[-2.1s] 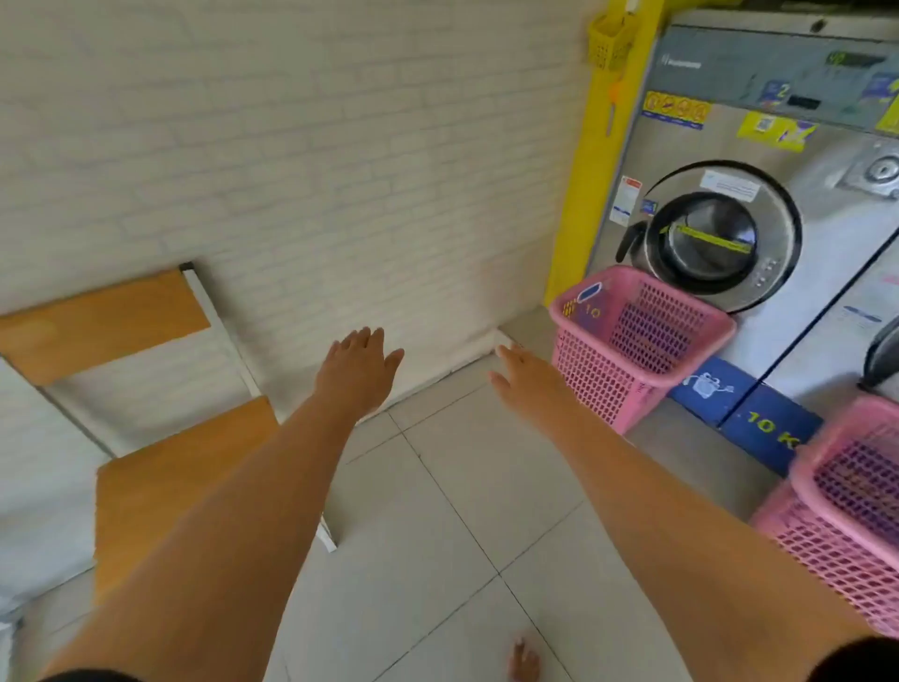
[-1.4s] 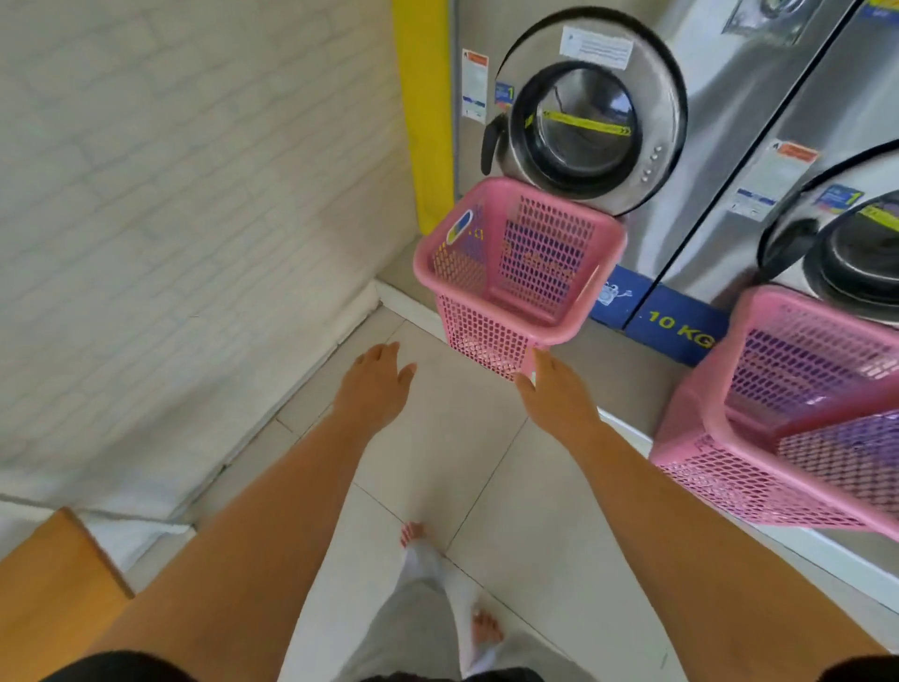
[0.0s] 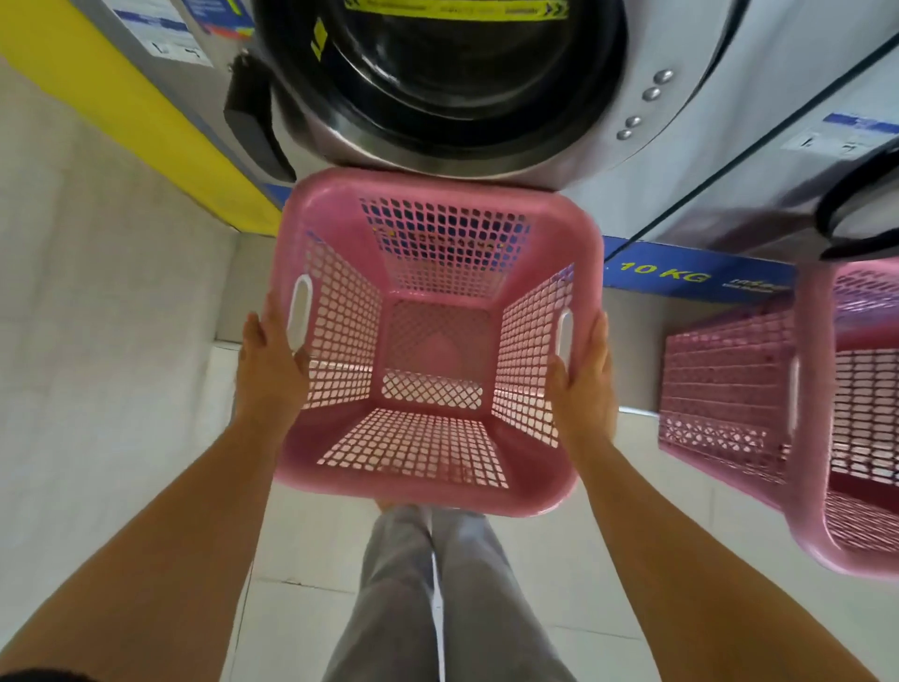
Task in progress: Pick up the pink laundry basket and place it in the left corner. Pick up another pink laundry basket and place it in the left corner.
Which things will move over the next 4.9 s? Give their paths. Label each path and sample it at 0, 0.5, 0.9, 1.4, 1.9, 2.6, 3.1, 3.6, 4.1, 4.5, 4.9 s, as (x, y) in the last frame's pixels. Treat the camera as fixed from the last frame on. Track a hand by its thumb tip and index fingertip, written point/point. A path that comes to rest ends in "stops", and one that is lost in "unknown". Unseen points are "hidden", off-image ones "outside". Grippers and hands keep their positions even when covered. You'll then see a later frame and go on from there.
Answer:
pink square laundry basket: (438, 342) (431, 358) (395, 401) (295, 498) (247, 646) (249, 659) (251, 641) (252, 637) (208, 649) stops
left hand: (302, 346)/(268, 293) (277, 360)/(268, 302) (181, 467)/(153, 402) outside outside outside outside outside outside outside outside
right hand: (559, 358)/(604, 316) (577, 376)/(597, 320) (534, 404)/(544, 340) (339, 522)/(316, 465) outside outside outside outside outside outside/(391, 666) outside

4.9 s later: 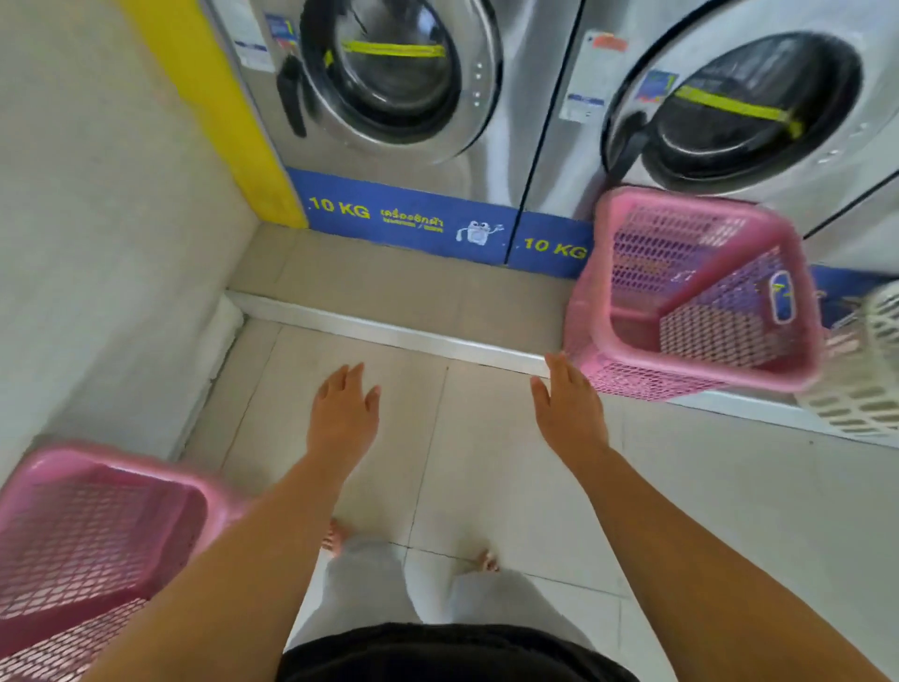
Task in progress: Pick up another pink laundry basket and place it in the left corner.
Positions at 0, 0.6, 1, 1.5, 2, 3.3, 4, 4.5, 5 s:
pink square laundry basket: (688, 302) (688, 302) (694, 283) (675, 294) (676, 295) (229, 532) outside outside (63, 579)
left hand: (373, 388)/(356, 365) (588, 312)/(570, 288) (634, 276)/(610, 259) (616, 272)/(591, 242) (606, 269)/(602, 230) outside outside outside outside
right hand: (537, 381)/(551, 356) (747, 372)/(766, 358) (792, 322)/(809, 310) (781, 289)/(809, 263) (790, 285)/(807, 248) (313, 375)/(283, 317) outside (11, 452)/outside (81, 470)/(50, 446)

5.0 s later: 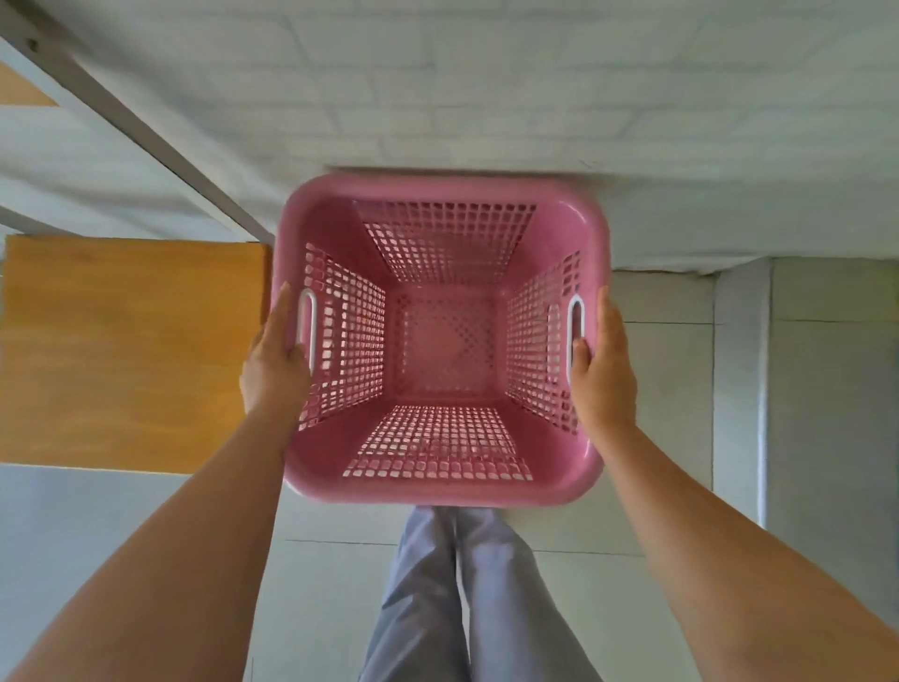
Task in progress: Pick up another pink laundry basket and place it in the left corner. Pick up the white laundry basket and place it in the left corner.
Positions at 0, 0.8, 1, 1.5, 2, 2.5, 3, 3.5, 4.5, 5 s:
left hand: (292, 349)/(286, 286) (361, 412)/(337, 365) (369, 456)/(352, 398) outside/(481, 609) outside outside outside outside outside outside
right hand: (581, 339)/(609, 291) (581, 444)/(610, 389) (628, 520)/(668, 461) outside outside outside outside outside outside outside

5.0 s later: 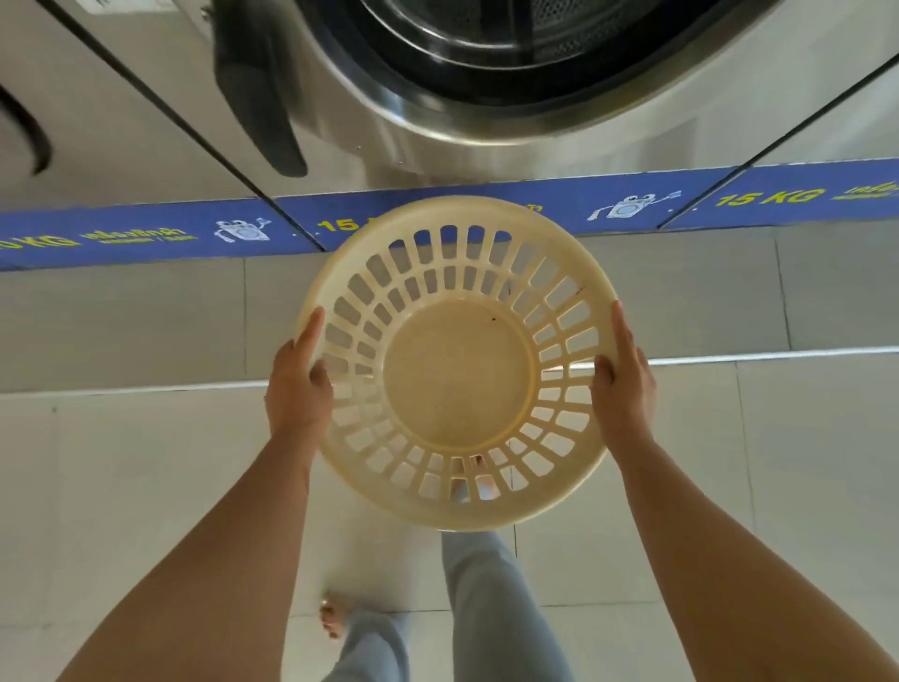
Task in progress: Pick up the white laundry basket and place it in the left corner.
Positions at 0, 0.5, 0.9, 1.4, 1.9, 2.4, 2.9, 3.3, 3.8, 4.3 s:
round off-white laundry basket: (459, 366) (234, 507) outside outside outside outside outside outside outside outside
left hand: (318, 360)/(311, 305) outside outside outside outside outside outside outside outside outside
right hand: (609, 360)/(622, 305) (362, 491)/(344, 416) outside outside outside outside outside outside outside outside

